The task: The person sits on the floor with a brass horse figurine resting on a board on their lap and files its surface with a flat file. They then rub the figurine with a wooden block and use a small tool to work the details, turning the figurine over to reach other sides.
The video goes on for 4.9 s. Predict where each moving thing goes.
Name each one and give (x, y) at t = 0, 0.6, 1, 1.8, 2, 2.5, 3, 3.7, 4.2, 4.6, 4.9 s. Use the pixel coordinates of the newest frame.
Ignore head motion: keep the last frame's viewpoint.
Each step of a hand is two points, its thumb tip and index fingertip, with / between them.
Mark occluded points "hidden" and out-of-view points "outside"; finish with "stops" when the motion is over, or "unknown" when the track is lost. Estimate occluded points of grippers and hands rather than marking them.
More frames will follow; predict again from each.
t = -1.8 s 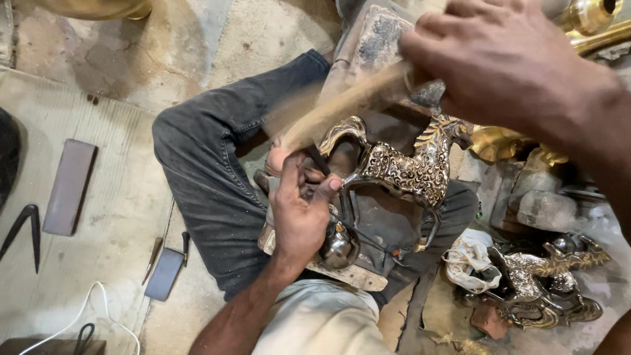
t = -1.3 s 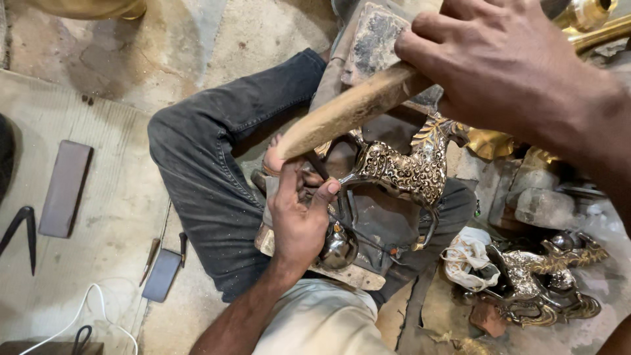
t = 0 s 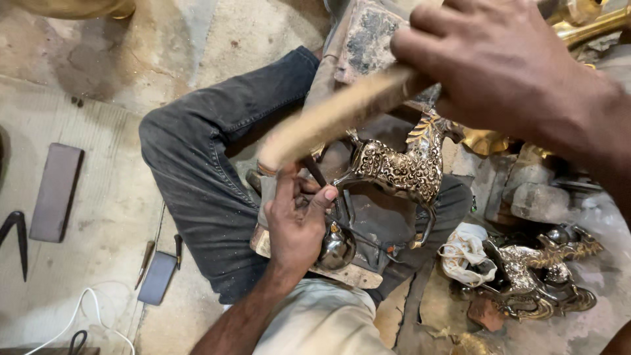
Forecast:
flat wooden striking stick: (380, 94) (383, 58) (383, 113) (384, 141) (416, 102) (439, 132) (416, 141) (416, 136) (408, 138) (436, 98) (410, 126)
small dark metal chisel: (317, 173) (317, 174) (317, 177) (319, 183) (323, 153) (381, 158) (374, 155) (369, 150) (362, 154) stops
left hand: (332, 188)/(309, 155) (332, 193)/(310, 157) (335, 194)/(313, 161) (334, 193)/(319, 173) (345, 167)/(334, 128) (360, 172)/(383, 145) (353, 167)/(378, 141) (340, 164)/(369, 143) (349, 164)/(372, 138) (347, 168)/(363, 143) (353, 171)/(363, 142)
right hand: (439, 73)/(410, 47) (436, 88)/(421, 62) (441, 107)/(415, 89) (446, 138)/(423, 112) (442, 163)/(457, 125) (455, 207)/(483, 162) (454, 206)/(474, 159) (461, 204)/(484, 158) (458, 199)/(472, 153) (460, 196)/(471, 147) (457, 199)/(470, 149)

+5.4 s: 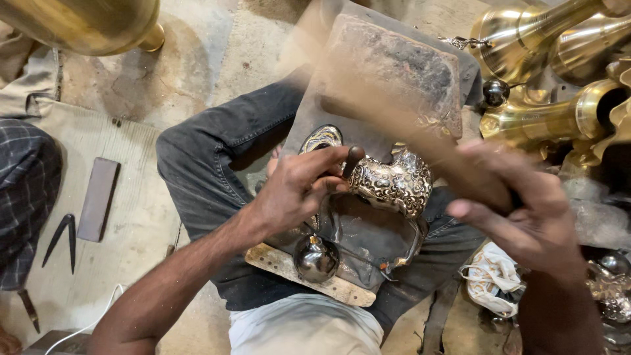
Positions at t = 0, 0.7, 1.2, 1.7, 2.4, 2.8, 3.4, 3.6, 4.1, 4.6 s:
flat wooden striking stick: (406, 123) (417, 96) (410, 100) (402, 120) (385, 143) (407, 104) (396, 130) (438, 92) (437, 92) (423, 97)
small dark metal chisel: (350, 165) (348, 160) (350, 157) (350, 155) (343, 161) (343, 158) (343, 158) (343, 156) stops
left hand: (342, 181)/(351, 155) (341, 184)/(353, 148) (341, 183)/(351, 147) (341, 182)/(351, 144) (337, 181)/(344, 144) (335, 182)/(345, 146) (334, 181)/(343, 150) (333, 182)/(346, 145) (332, 181)/(345, 143) (329, 181)/(337, 143)
right hand: (456, 214)/(471, 155) (467, 195)/(484, 136) (464, 186)/(483, 136) (457, 189)/(469, 139) (449, 199)/(453, 149) (459, 186)/(469, 132) (447, 193)/(448, 142) (467, 185)/(475, 137) (464, 184)/(469, 135) (457, 181)/(457, 134)

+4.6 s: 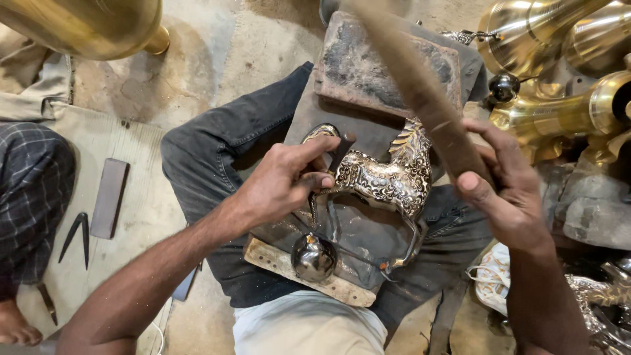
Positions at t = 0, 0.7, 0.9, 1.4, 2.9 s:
flat wooden striking stick: (424, 94) (396, 96) (384, 125) (387, 127) (404, 146)
small dark metal chisel: (339, 154) (336, 156) (336, 153) (334, 153) (354, 161)
left hand: (330, 180)/(337, 142) (326, 183)/(337, 146) (327, 178)/(334, 150) (324, 179)/(332, 146) (334, 171)/(362, 144)
right hand: (460, 180)/(460, 132) (458, 176)/(454, 125) (454, 185)/(446, 138) (449, 184)/(445, 138) (467, 204)/(486, 149)

